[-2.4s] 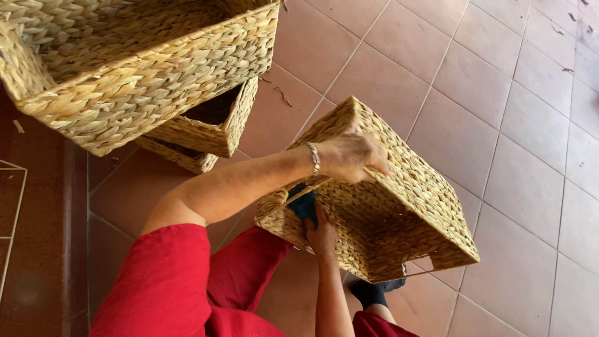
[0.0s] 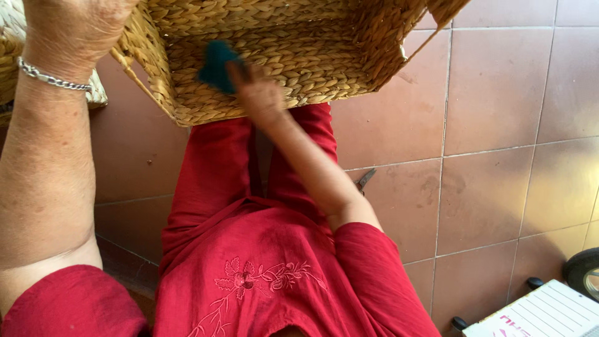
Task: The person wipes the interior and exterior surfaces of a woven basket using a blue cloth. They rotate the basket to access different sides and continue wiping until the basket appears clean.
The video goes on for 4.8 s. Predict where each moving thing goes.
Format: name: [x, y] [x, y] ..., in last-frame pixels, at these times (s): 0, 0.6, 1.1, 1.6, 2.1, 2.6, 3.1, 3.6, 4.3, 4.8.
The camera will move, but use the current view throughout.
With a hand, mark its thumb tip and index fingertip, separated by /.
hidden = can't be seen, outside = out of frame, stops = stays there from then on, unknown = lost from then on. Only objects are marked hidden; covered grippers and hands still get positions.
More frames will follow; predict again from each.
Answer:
rectangular woven basket: hidden hidden outside outside outside outside [286, 13] [279, 29] [278, 17] outside
blue cloth: [220, 67] [243, 45] [211, 54] [345, 15] [214, 35] [224, 37] [349, 29] [220, 53] [198, 59] [335, 15]
right hand: [251, 87]/[233, 55] [251, 68]/[251, 34] [215, 86]/[195, 58] [333, 41]/[341, 19] [212, 64]/[197, 34] [247, 63]/[229, 25] [329, 54]/[354, 22] [247, 81]/[225, 49] [219, 90]/[200, 58] [334, 45]/[342, 9]

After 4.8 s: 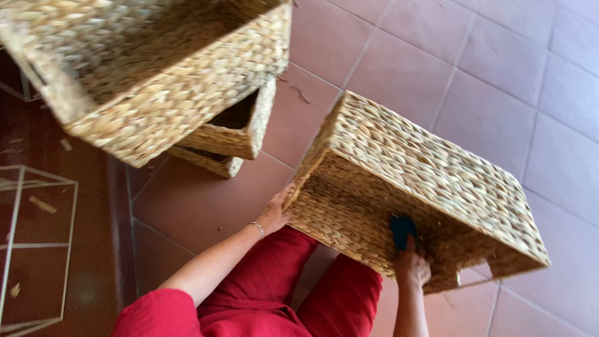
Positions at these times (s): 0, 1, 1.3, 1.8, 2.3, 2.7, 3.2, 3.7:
blue cloth: [403, 230] [393, 227] [399, 223] [310, 194] [336, 205] [417, 235] [419, 284] [436, 284]
left hand: [289, 210]/[292, 182] [295, 209]/[291, 183] [297, 212]/[291, 183] [298, 229]/[293, 183] [295, 232]/[289, 185] [295, 230]/[288, 185] [298, 224]/[289, 184] [298, 212]/[291, 185]
right hand: [394, 249]/[411, 230] [382, 243]/[399, 226] [374, 231]/[399, 225] [297, 216]/[302, 192] [342, 227]/[337, 206] [392, 246]/[416, 237] [415, 295]/[434, 284] [439, 288]/[476, 285]

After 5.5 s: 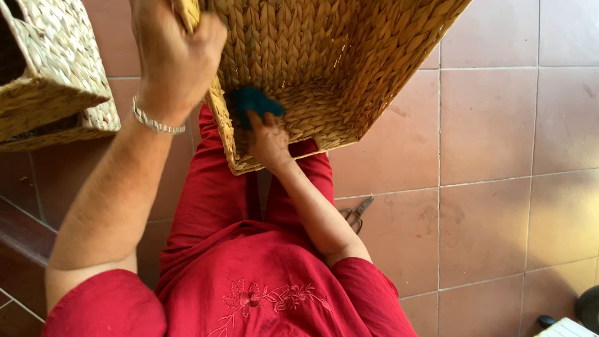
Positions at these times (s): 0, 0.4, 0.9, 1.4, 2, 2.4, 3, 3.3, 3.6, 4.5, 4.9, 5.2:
rectangular woven basket: [314, 51] [310, 54] [304, 52] [318, 34] outside outside outside outside outside [302, 72] [294, 99] [293, 108]
blue cloth: [255, 105] [289, 95] [262, 96] [329, 83] [256, 65] [260, 107] [332, 70] [336, 100] [332, 76] [287, 96] [309, 93] [276, 105]
left hand: [209, 13]/outside [232, 116]/[202, 60] [212, 97]/[180, 36] [228, 94]/[200, 41] [233, 73]/[206, 19] [241, 85]/[214, 45] [244, 96]/[219, 55] [237, 97]/[209, 55] [245, 83]/[217, 34] [240, 110]/[217, 80] [232, 113]/[215, 88] [230, 109]/[217, 91]
right hand: [251, 135]/[252, 109] [300, 114]/[291, 92] [245, 137]/[259, 105] [332, 102]/[334, 72] [240, 100]/[246, 79] [257, 134]/[250, 114] [327, 95]/[335, 79] [334, 129]/[341, 112] [325, 99]/[334, 83] [277, 130]/[277, 115] [308, 119]/[310, 91] [264, 132]/[266, 106]

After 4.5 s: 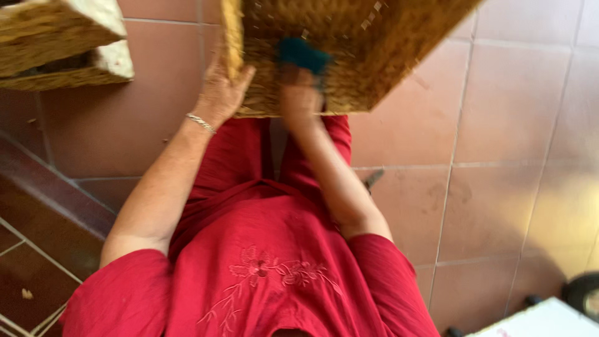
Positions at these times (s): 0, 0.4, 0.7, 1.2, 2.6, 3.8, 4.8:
rectangular woven basket: [323, 28] [311, 59] [309, 69] [326, 18] outside outside outside
blue cloth: [302, 56] [327, 54] [291, 65] [351, 51] [265, 42] [287, 46] [396, 23]
left hand: [253, 67]/[231, 29] [245, 69]/[228, 39] [242, 65]/[231, 42] [250, 69]/[223, 23] [246, 65]/[218, 22] [248, 64]/[222, 19] [239, 68]/[215, 19]
right hand: [288, 93]/[290, 77] [323, 84]/[328, 52] [276, 94]/[280, 66] [348, 73]/[356, 45] [252, 86]/[257, 53] [282, 80]/[286, 57] [401, 36]/outside

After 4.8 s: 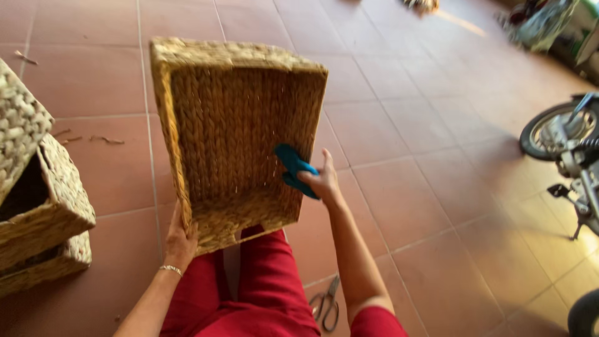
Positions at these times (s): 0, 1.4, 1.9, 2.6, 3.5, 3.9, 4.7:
rectangular woven basket: [239, 145] hidden [266, 198] [256, 197] [252, 198] [256, 202] [256, 200]
blue cloth: [296, 169] [285, 226] [237, 227] [298, 201] [302, 200] [211, 231] [198, 239]
right hand: [301, 175]/[321, 150] [296, 235]/[298, 225] [234, 250]/[233, 234] [283, 224]/[292, 199] [292, 215]/[294, 196] [227, 248]/[215, 230] [206, 266]/[189, 243]

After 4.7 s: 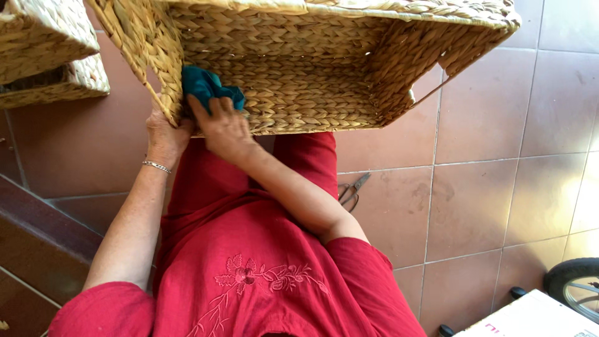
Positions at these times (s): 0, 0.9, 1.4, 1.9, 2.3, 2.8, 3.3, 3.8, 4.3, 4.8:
rectangular woven basket: [295, 51] [313, 24] outside outside outside outside outside outside [319, 15] [284, 57]
blue cloth: [210, 88] [210, 87] [353, 49] [216, 39] [299, 42] [339, 40] [233, 53] [359, 46] [239, 78] [340, 80]
left hand: [188, 114]/[175, 93] [197, 113]/[186, 86] [210, 98]/[181, 54] [207, 96]/[180, 56] [212, 97]/[185, 57] [210, 93]/[184, 55] [210, 96]/[184, 57] [210, 94]/[182, 51] [201, 112]/[184, 82] [191, 116]/[185, 106]
right hand: [218, 123]/[197, 92] [218, 120]/[198, 95] [350, 63]/[359, 41] [220, 72]/[216, 42] [309, 65]/[306, 39] [329, 68]/[335, 43] [253, 86]/[239, 61] [331, 67]/[353, 49] [259, 105]/[242, 84] [323, 109]/[326, 80]

